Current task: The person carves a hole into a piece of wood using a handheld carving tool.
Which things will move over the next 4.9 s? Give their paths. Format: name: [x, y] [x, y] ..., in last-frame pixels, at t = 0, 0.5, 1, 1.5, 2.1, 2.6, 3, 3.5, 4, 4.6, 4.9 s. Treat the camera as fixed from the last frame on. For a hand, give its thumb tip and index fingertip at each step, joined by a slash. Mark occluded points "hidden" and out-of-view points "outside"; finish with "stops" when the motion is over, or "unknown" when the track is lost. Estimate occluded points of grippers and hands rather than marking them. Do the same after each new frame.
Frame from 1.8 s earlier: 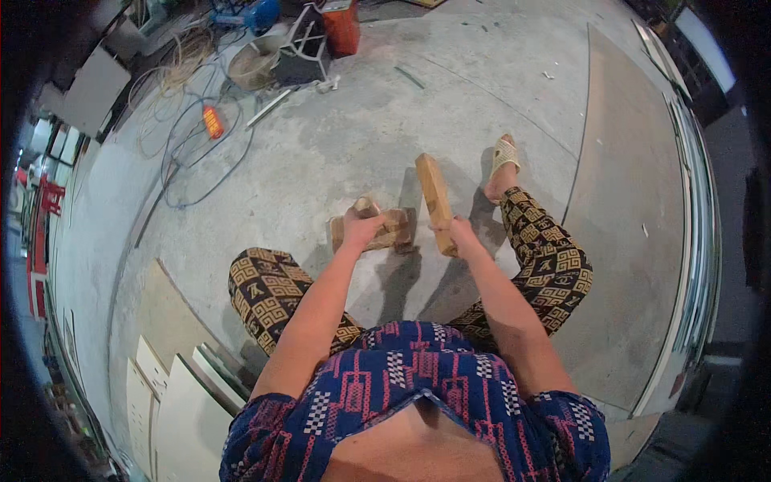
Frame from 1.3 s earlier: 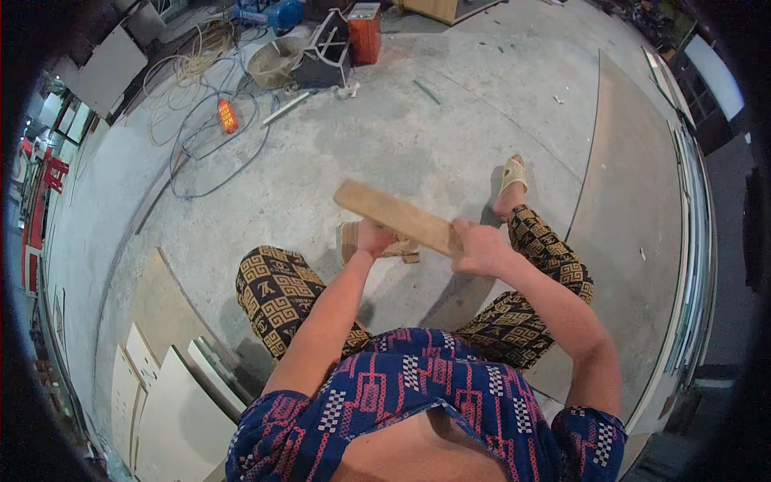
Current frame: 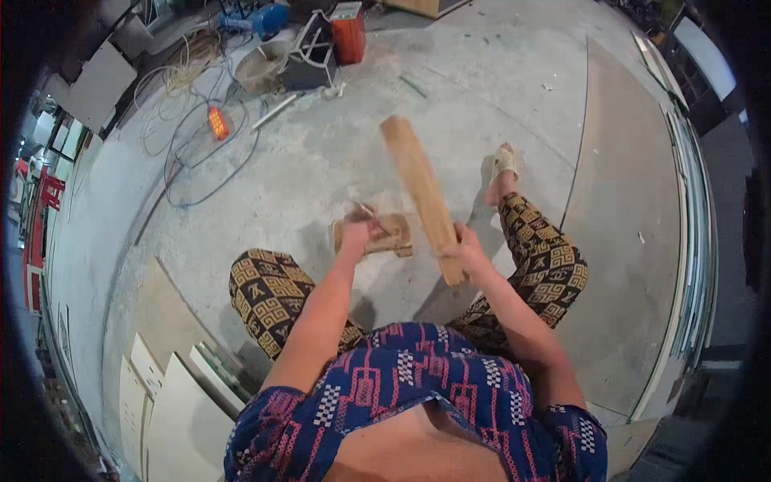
long wooden club: [424, 196] [456, 194] [395, 217] [405, 219] [404, 216] [448, 198] [414, 208] [405, 217] [455, 189] [438, 184] [380, 224]
wood-handled chisel: [367, 217] [365, 216] hidden hidden hidden [378, 216] [385, 215] [385, 218] [367, 213] [377, 215] [370, 211]
left hand: [380, 218]/[372, 213] [380, 218]/[374, 220] [398, 223]/[396, 210] [407, 226]/[405, 212] [403, 226]/[403, 212] [391, 212]/[384, 210] [396, 218]/[391, 212] [401, 218]/[398, 210] [393, 221]/[389, 214] [394, 219]/[383, 218] [377, 217]/[380, 208]
right hand: [433, 259]/[439, 237] [451, 238]/[456, 225] [432, 274]/[444, 232] [437, 287]/[445, 248] [434, 273]/[446, 237] [444, 255]/[454, 228] [437, 269]/[450, 235] [429, 279]/[442, 245] [457, 254]/[470, 229] [441, 260]/[460, 228] [419, 285]/[433, 254]

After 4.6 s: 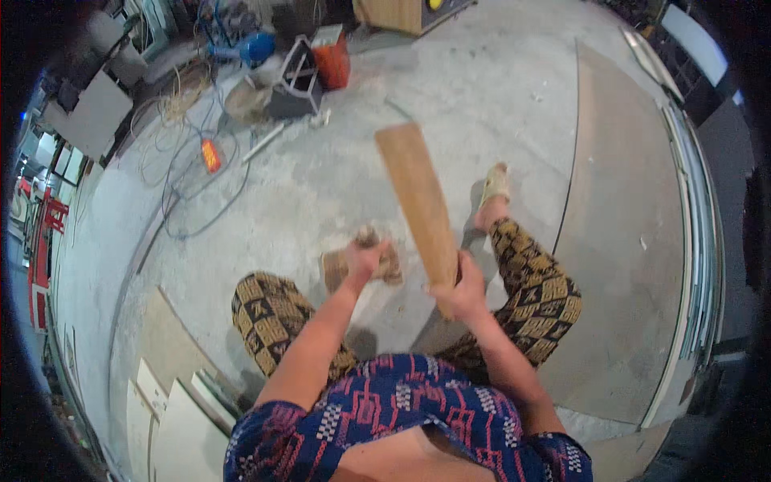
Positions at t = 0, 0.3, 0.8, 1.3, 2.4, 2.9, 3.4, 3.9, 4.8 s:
long wooden club: [422, 213] [368, 254] [440, 244] stops
wood-handled chisel: [369, 243] [361, 240] [346, 233] [375, 275] [404, 262] [405, 261] [407, 261] [412, 263] [419, 264]
left hand: [385, 247]/[374, 246] [370, 244]/[373, 235] [359, 229]/[353, 226] [365, 287]/[365, 267] outside outside outside outside outside/[568, 474]
right hand: [425, 287]/[445, 255] [407, 311]/[420, 280] [430, 274]/[445, 268] [389, 252]/[394, 248] [408, 269]/[412, 263] [409, 275]/[411, 269] [407, 286]/[413, 272] [414, 284]/[420, 275] [412, 289]/[420, 269]

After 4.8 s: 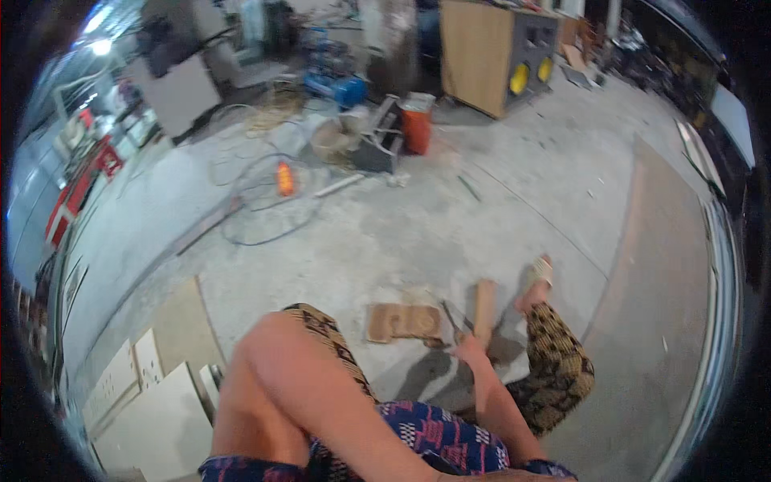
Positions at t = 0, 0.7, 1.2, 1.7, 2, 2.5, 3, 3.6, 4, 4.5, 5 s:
wood-handled chisel: [458, 331] [456, 329] [450, 327] [451, 338] [456, 336] [442, 335] [454, 330] [452, 324] [453, 322] stops
left hand: outside [206, 375]/[229, 396] [357, 335]/[351, 331] [380, 332]/[365, 329] [382, 332]/[367, 326] [389, 332]/[372, 329] [388, 323]/[364, 315] [391, 320]/[380, 318] [390, 313]/[380, 307] [391, 307]/[383, 299] [394, 311]/[395, 303]
right hand: [446, 352]/[458, 336] [451, 349]/[461, 333] [456, 341]/[461, 320] [454, 349]/[461, 334] [464, 337]/[465, 335] [446, 343]/[448, 342] [458, 341]/[466, 328] [454, 340]/[457, 323] [456, 339]/[459, 322] [461, 334]/[470, 318] [463, 332]/[471, 319]

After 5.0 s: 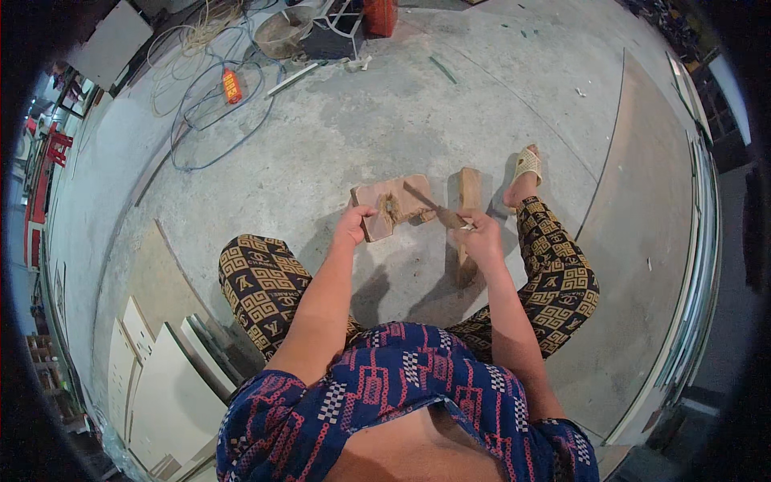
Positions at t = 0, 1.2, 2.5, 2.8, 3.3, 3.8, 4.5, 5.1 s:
long wooden club: [469, 205] [469, 205] [469, 205] [469, 205] [469, 205] [469, 205] [468, 220] [469, 175]
wood-handled chisel: [445, 214] [454, 205] [413, 232] [418, 228] [427, 221] [435, 228] [401, 221] [398, 214]
carved wooden block: [394, 206] [404, 222] [391, 245] stops
left hand: [371, 207]/[372, 198] [394, 260]/[397, 231] [418, 254]/[425, 226] [427, 245]/[431, 220] [431, 240]/[429, 216] [432, 243]/[435, 227] [411, 236]/[409, 229] [409, 231]/[407, 221]
right hand: [453, 231]/[460, 215] [459, 221]/[467, 208] [420, 237]/[419, 223] [399, 233]/[403, 204] [297, 469]/[270, 439] [299, 442]/[286, 412] [460, 255]/[477, 244] [463, 223]/[460, 207]

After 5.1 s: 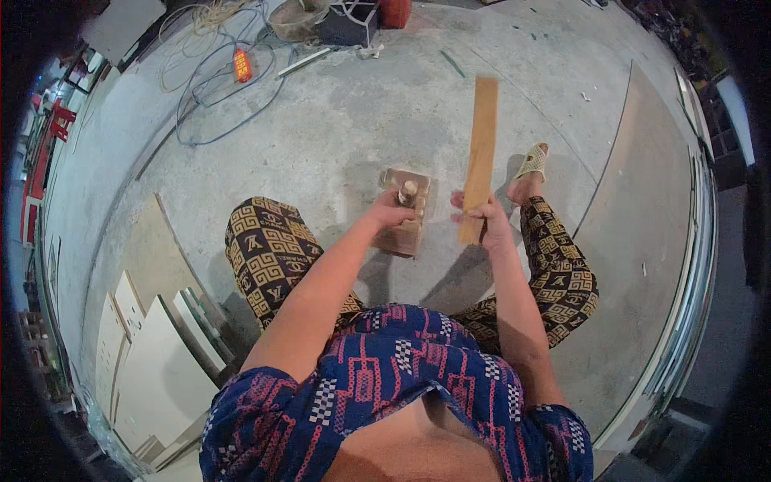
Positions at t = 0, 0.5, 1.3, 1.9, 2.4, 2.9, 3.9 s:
long wooden club: [481, 159] [437, 186] [418, 195] [424, 196] [452, 180] [417, 198] [440, 173]
wood-handled chisel: [406, 196] [415, 212] [397, 199] [403, 206] [394, 195] [395, 203] [390, 195]
right hand: [471, 207]/[468, 192] [456, 258]/[471, 218] [443, 261]/[462, 216] [444, 265]/[459, 228] [452, 250]/[468, 214] [445, 267]/[459, 228] [449, 257]/[470, 208]

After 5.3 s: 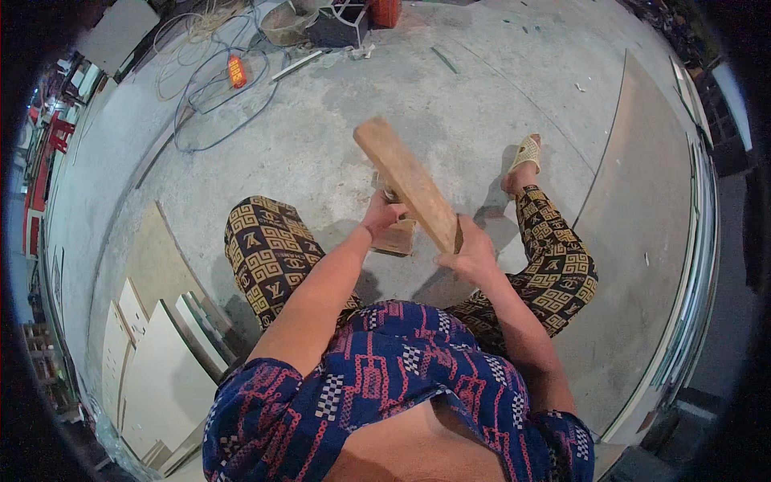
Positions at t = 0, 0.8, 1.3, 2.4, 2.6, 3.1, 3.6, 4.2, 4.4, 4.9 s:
long wooden club: [412, 188] [435, 168] [407, 184] [408, 187] [440, 151] [461, 173] [470, 198] [470, 191] stops
wood-handled chisel: [392, 196] [385, 189] [395, 200] [391, 198] [394, 194] [370, 183] [399, 197] [451, 195] [454, 207] [444, 207]
carved wooden block: [395, 224] [395, 224] [395, 224] [395, 224] [395, 224] [395, 224] [395, 224] [403, 207] stops
left hand: [410, 204]/[407, 193] [399, 198]/[394, 192] [407, 209]/[408, 192] [407, 207]/[408, 191] [400, 213]/[404, 193] [385, 182]/[377, 177] [384, 207]/[388, 189] [384, 204]/[373, 184] [388, 223]/[370, 211] [396, 229]/[381, 223]
right hand: [440, 259]/[455, 221] [447, 245]/[462, 206] [438, 256]/[455, 210] [438, 253]/[452, 213] [437, 248]/[454, 206] [449, 210]/[461, 201] [448, 211]/[465, 202] [458, 210]/[462, 195] [460, 213]/[461, 203] [451, 210]/[451, 205]

